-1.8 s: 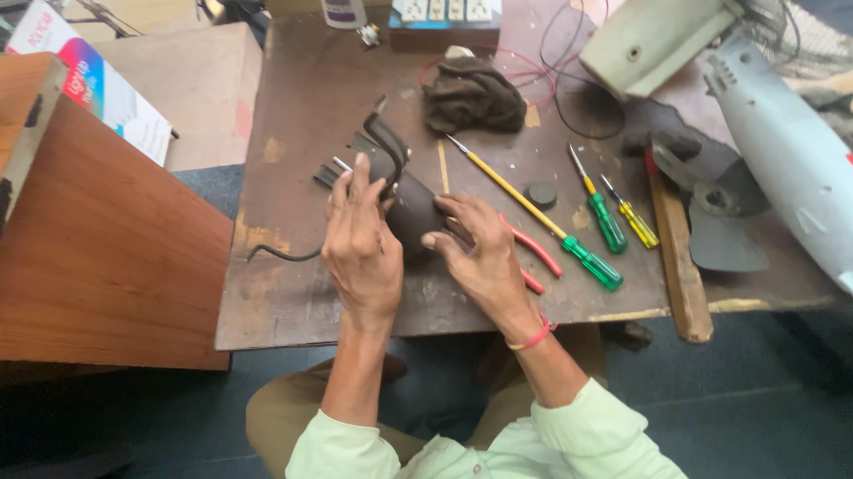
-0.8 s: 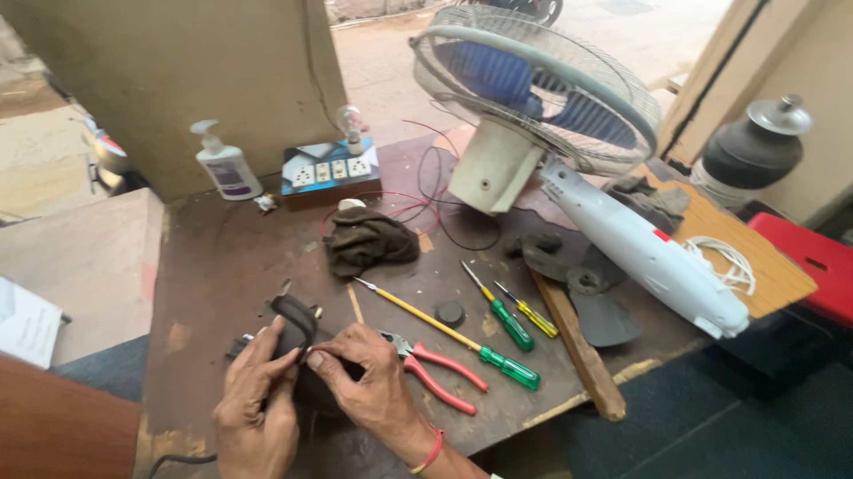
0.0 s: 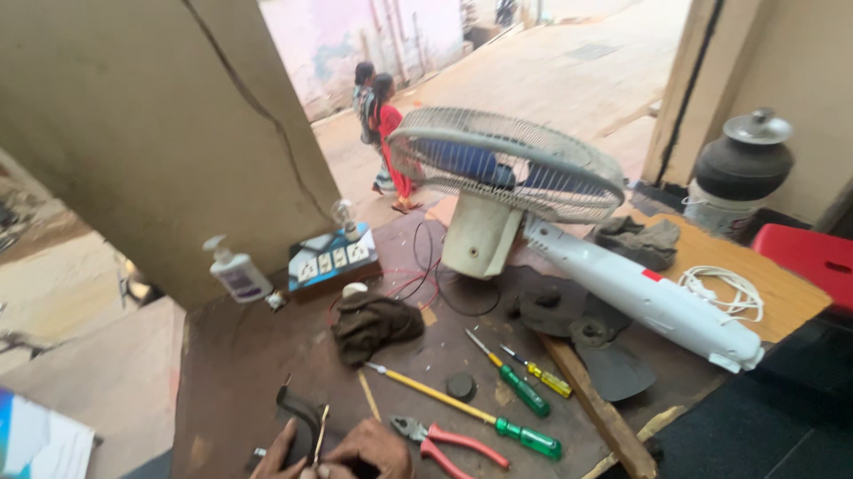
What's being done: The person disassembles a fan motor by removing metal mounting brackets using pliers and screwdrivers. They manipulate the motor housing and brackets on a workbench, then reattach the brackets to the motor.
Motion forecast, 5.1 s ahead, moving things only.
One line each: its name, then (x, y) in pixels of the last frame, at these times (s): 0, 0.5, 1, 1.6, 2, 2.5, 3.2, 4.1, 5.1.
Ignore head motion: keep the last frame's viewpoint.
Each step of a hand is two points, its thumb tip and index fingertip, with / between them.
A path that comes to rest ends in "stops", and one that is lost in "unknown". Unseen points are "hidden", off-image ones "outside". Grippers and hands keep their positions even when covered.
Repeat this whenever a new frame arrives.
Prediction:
dark cylindrical fan motor: (309, 463) (310, 422) (293, 427) outside (314, 472) (329, 458) (328, 455) (325, 459) (324, 470)
curved metal mounting bracket: (301, 414) (305, 403) (279, 420) (282, 436) (294, 449) (306, 419) (304, 417) (309, 416) (300, 427)
left hand: (301, 411)/(299, 400) (385, 431)/(379, 428) unknown
right hand: (326, 463)/(327, 451) (320, 457)/(321, 445) (333, 460)/(338, 447) outside (332, 453)/(329, 443) (341, 450)/(337, 435) (339, 445)/(337, 431) (337, 450)/(337, 436) (332, 455)/(334, 438)

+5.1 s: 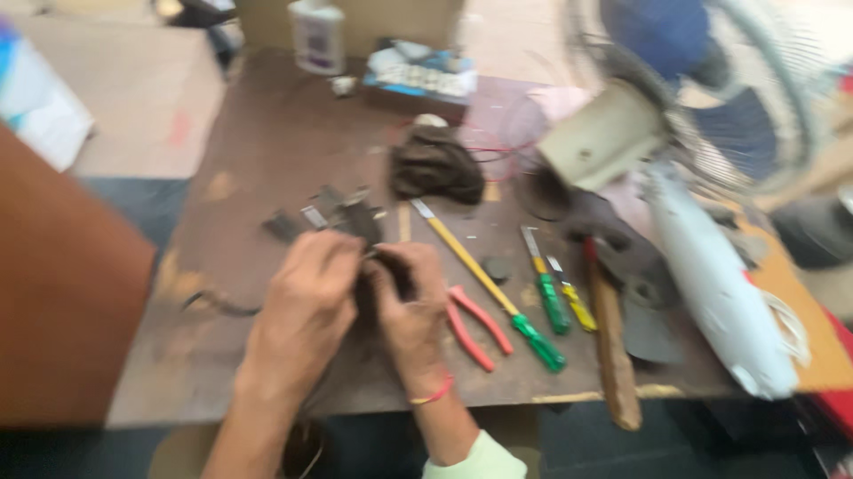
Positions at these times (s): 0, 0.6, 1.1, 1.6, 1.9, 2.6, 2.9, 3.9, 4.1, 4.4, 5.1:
dark cylindrical fan motor: (367, 273) (429, 253) (425, 254) (410, 264) (406, 266) (393, 268) (399, 265) (417, 265) (414, 266) (399, 267) (378, 270)
curved metal mounting bracket: (360, 221) (352, 220) (350, 219) (355, 217) (354, 218) (362, 227) (360, 226) (358, 225) (361, 225) (362, 211) (364, 197)
left hand: (343, 285)/(361, 240) (349, 268)/(349, 251) (347, 264)/(348, 250) (349, 268)/(356, 246) (348, 265)/(354, 245) (352, 264)/(363, 242) (352, 264)/(364, 244) (355, 263)/(364, 247) (355, 261)/(364, 245) (355, 257)/(365, 238) (350, 249)/(360, 228)
right hand: (373, 264)/(384, 250) (372, 262)/(385, 248) (370, 262)/(383, 253) (364, 263)/(380, 250) (368, 261)/(383, 247) (373, 261)/(387, 247) (375, 262)/(390, 247) (381, 260)/(391, 250) (382, 259)/(392, 246) (389, 248)/(393, 239) (424, 362)/(408, 353)

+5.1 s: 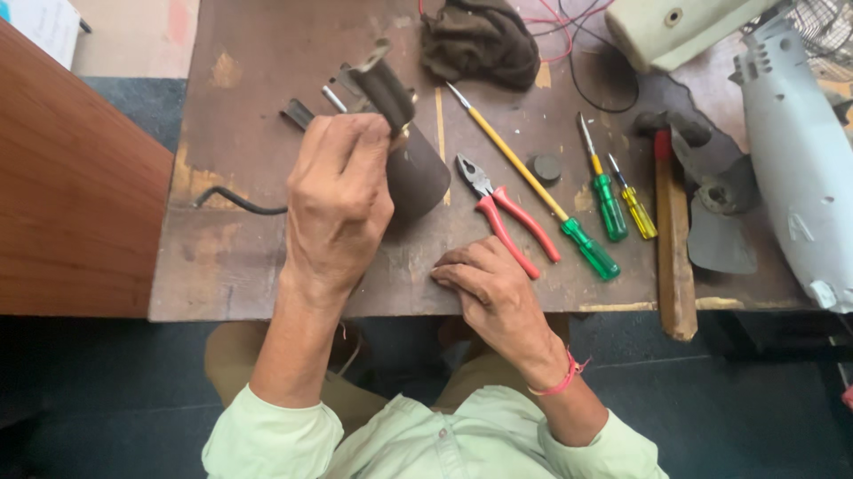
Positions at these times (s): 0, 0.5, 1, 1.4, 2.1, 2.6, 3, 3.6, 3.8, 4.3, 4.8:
dark cylindrical fan motor: (407, 166) (388, 185) (353, 204) stops
curved metal mounting bracket: (382, 90) (274, 108) (271, 153) (265, 215) (359, 242) (409, 257) (397, 258) (394, 262) stops
left hand: (370, 157)/(380, 129) (315, 137)/(331, 151) (271, 177)/(293, 176) (275, 188)/(293, 175) (374, 253)/(368, 251) (437, 267)/(432, 269) (429, 265)/(422, 269) (423, 266)/(418, 271) stops
right hand: (455, 283)/(438, 274) (456, 284)/(444, 273) (459, 290)/(458, 283) (459, 296)/(451, 286) (471, 278)/(457, 261) (473, 277)/(468, 263) (475, 281)/(469, 268) (475, 285)/(469, 276) (475, 281)/(468, 274) (482, 285)/(468, 275) (470, 280)/(467, 269)

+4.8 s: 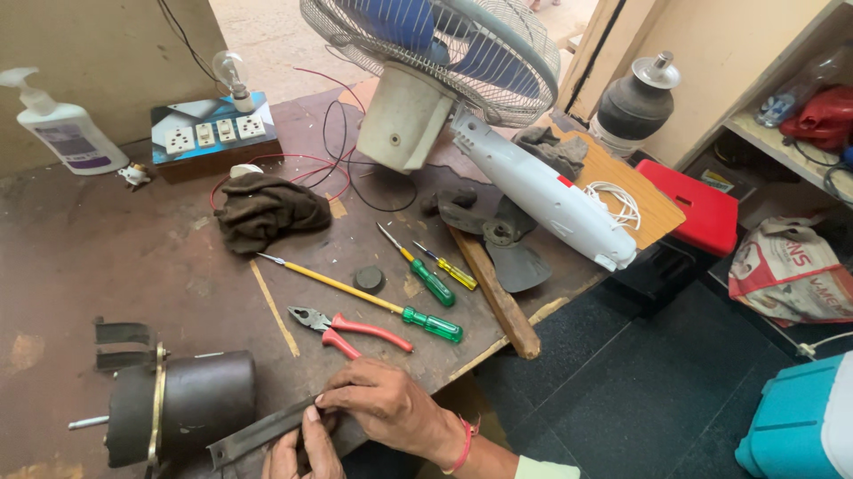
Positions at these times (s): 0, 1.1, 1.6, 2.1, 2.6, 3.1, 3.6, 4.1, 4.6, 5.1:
curved metal mounting bracket: (263, 432) (264, 430) (280, 426) (281, 428) (282, 425) (276, 423) (281, 417) stops

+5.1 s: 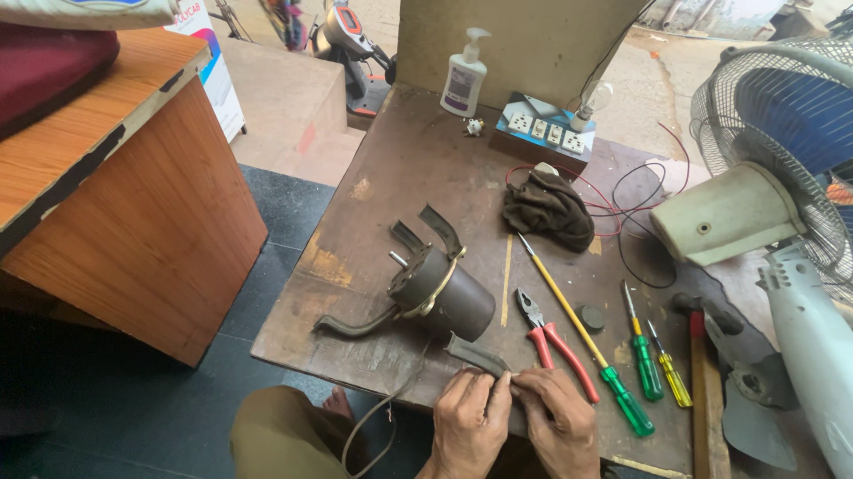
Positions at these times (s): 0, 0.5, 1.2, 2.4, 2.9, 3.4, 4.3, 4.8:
dark cylindrical fan motor: (443, 293) (443, 293) (443, 293) (443, 293) (443, 293) (443, 293) (474, 265) (488, 255)
curved metal mounting bracket: (478, 355) (478, 358) (464, 361) (468, 363) (485, 373) (516, 359) hidden hidden
left hand: (505, 380)/(497, 388) (507, 380)/(503, 382) (505, 380)/(499, 379) (506, 380)/(502, 380) (515, 389)/(519, 382) (465, 388)/(468, 379) (334, 271)/(328, 261) (464, 242)/(462, 232)
right hand: (522, 391)/(521, 376) (518, 386)/(523, 373) (529, 386)/(530, 372) (542, 392)/(531, 371) (532, 384)/(536, 372) (552, 380)/(558, 371) (450, 287)/(499, 228) (487, 254)/(509, 230)

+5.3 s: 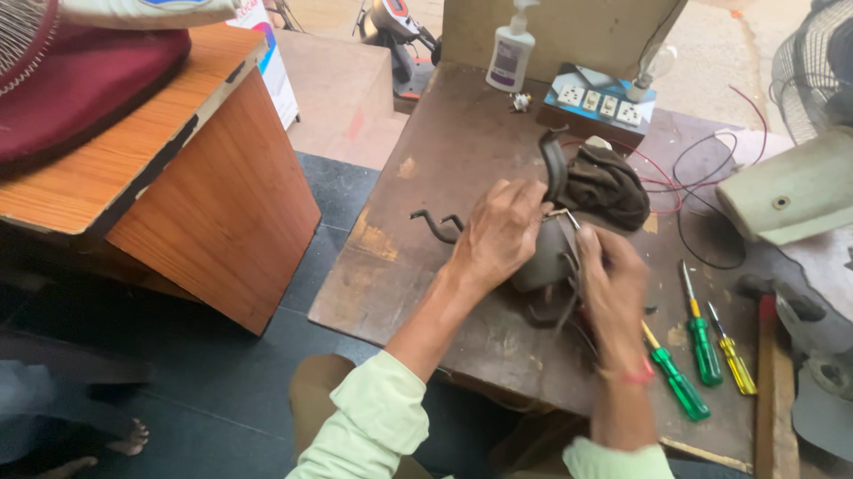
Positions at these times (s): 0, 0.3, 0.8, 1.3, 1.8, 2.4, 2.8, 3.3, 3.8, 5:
red-handled pliers: (586, 319) (596, 306) (614, 300) (620, 312) (556, 273) (553, 265) (551, 269) (550, 278) (561, 279) (548, 274)
left hand: (540, 207)/(541, 191) (552, 224)/(555, 198) (525, 223)/(536, 197) (546, 219)/(565, 192) (529, 219)/(541, 196) (531, 206)/(534, 192) (536, 205)/(540, 189) (539, 207)/(540, 194) (536, 204)/(540, 191) (526, 201)/(533, 192)
right hand: (584, 231)/(584, 237) (600, 332)/(612, 317) (619, 315)/(624, 324) (601, 361)/(593, 317) (564, 342)/(533, 286) (568, 325)/(540, 285) (562, 323)/(540, 287) (543, 322)/(536, 295) (562, 323)/(550, 301) (545, 297)/(535, 287)

